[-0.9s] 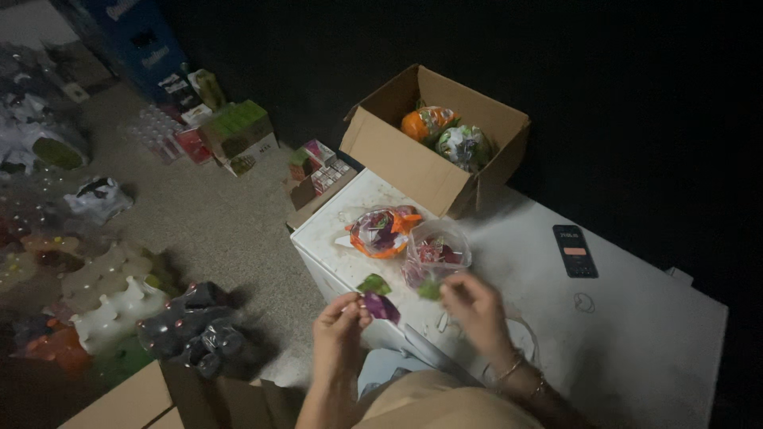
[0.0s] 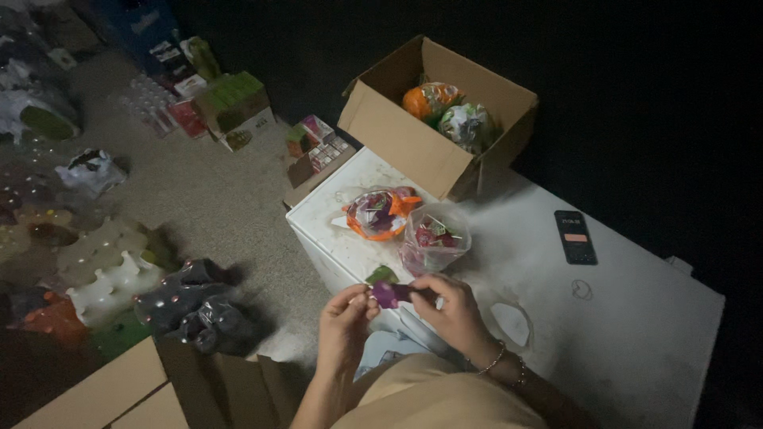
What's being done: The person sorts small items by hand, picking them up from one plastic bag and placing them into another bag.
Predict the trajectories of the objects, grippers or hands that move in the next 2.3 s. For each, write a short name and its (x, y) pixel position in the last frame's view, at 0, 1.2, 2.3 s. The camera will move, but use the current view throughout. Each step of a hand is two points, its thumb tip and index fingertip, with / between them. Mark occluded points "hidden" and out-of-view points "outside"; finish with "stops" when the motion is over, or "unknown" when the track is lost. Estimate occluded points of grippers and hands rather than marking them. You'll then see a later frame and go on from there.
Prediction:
green leaf-shaped piece: (383, 275) (425, 270) hidden
left hand: (365, 296)/(365, 287) (377, 305)/(376, 292) (415, 230)/(418, 218)
right hand: (416, 294)/(413, 290) (431, 263)/(427, 262) (479, 249)/(484, 246)

